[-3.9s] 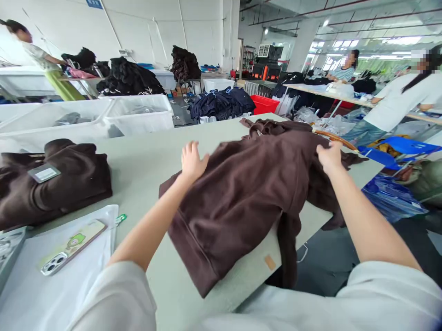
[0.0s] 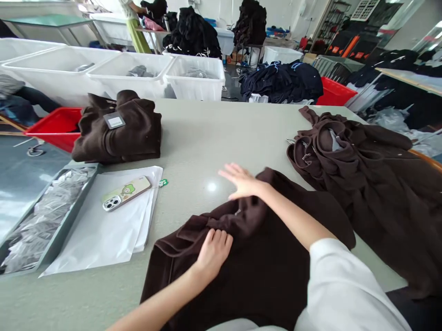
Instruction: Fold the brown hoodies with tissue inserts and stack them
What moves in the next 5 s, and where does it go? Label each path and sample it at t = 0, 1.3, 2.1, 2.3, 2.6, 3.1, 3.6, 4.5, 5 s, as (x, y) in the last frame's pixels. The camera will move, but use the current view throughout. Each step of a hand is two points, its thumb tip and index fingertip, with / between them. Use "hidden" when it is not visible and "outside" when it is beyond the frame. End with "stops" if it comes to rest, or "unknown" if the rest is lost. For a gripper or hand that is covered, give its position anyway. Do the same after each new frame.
brown zip hoodie: (249, 257) (247, 249) (247, 230) stops
white tissue sheet: (110, 225) (110, 225) (110, 225) (110, 225) (110, 225) (108, 225) (107, 225) (99, 226) (107, 223)
left hand: (220, 239)/(225, 237) (185, 214)/(175, 204) (134, 240)/(135, 227) (117, 269)/(123, 250) (127, 260)/(126, 253) (126, 260)/(124, 259) (113, 261)/(120, 260) (125, 243)/(124, 248) (133, 230)/(130, 235)
right hand: (234, 198)/(226, 179) (295, 207)/(296, 197) (270, 188)/(272, 179) (270, 188)/(272, 179) unknown

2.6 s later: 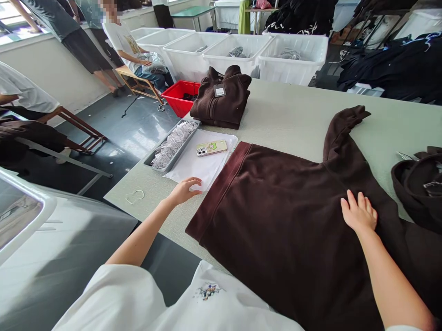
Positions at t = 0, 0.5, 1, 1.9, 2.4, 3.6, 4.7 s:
left hand: (203, 191)/(202, 187) (203, 190)/(200, 190) (196, 187)/(198, 189) (205, 180)/(202, 183) (210, 174)/(207, 177) (212, 173)/(209, 174) (207, 170)/(206, 171)

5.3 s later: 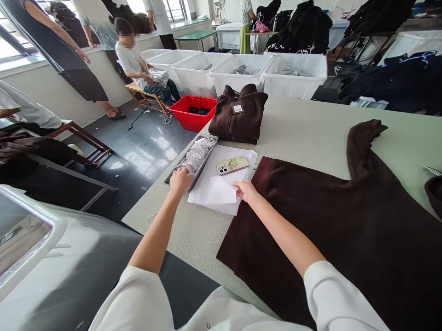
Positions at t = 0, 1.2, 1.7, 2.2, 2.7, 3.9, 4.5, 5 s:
brown zip hoodie: (325, 225) (325, 225) (325, 225) (325, 225) (325, 225) (325, 225) (374, 273) (440, 312)
white tissue sheet: (218, 184) (313, 191) (361, 251) (333, 233) (335, 223) (330, 238) (337, 228) (337, 228)
left hand: (194, 176)/(193, 175) (216, 180)/(215, 176) (214, 189)/(211, 187) (309, 245)/(307, 232) (313, 201)/(311, 205) (255, 293)/(273, 281) (294, 230)/(296, 231) (294, 232)/(295, 231)
right hand: (232, 185)/(234, 184) (347, 161)/(339, 161) (397, 232)/(396, 227) (344, 225)/(356, 204) (365, 246)/(380, 230) (347, 237)/(346, 223) outside outside

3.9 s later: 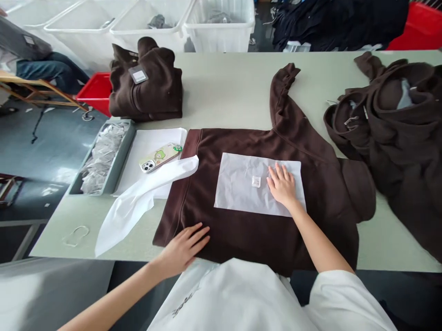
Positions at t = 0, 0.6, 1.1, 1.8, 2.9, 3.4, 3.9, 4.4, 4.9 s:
brown zip hoodie: (262, 202) (256, 196) (255, 197) (259, 188) (260, 183) (255, 181) (254, 179) (254, 185) (256, 185)
white tissue sheet: (258, 185) (261, 176) stops
left hand: (195, 254)/(210, 238) (226, 189)/(229, 189) (223, 191)/(226, 190) (187, 190)/(185, 194) (193, 194)/(187, 192) (177, 190)/(178, 196) (182, 184)/(180, 189) (205, 184)/(202, 173) (225, 169)/(227, 158)
right hand: (268, 179)/(269, 168) (290, 253)/(286, 258) (319, 267)/(311, 264) (286, 185)/(286, 180) (273, 181)/(278, 188) (282, 179)/(288, 187) (286, 178)/(293, 184) (285, 178)/(288, 183) (285, 179)/(286, 183)

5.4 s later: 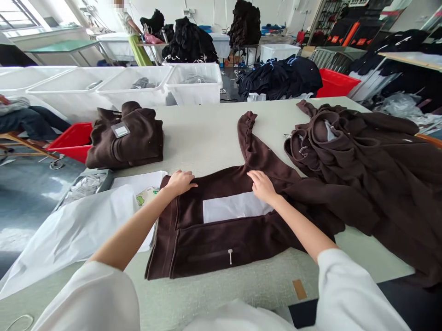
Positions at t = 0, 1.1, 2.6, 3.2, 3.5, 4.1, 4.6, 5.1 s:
brown zip hoodie: (235, 223) (226, 232) (225, 215) (231, 214) (233, 215) (225, 220) (226, 225) (227, 225)
left hand: (198, 187)/(191, 185) (168, 238)/(183, 225) (193, 211)/(192, 198) (193, 212)/(192, 199) (194, 212)/(193, 198) (235, 261)/(237, 250) (180, 230)/(185, 224) (165, 235)/(163, 231)
right hand: (255, 185)/(247, 179) (254, 208)/(256, 211) (288, 218)/(289, 209) (298, 202)/(307, 185) (334, 196)/(332, 193) (268, 256)/(263, 234) (316, 211)/(307, 206) (320, 229)/(310, 229)

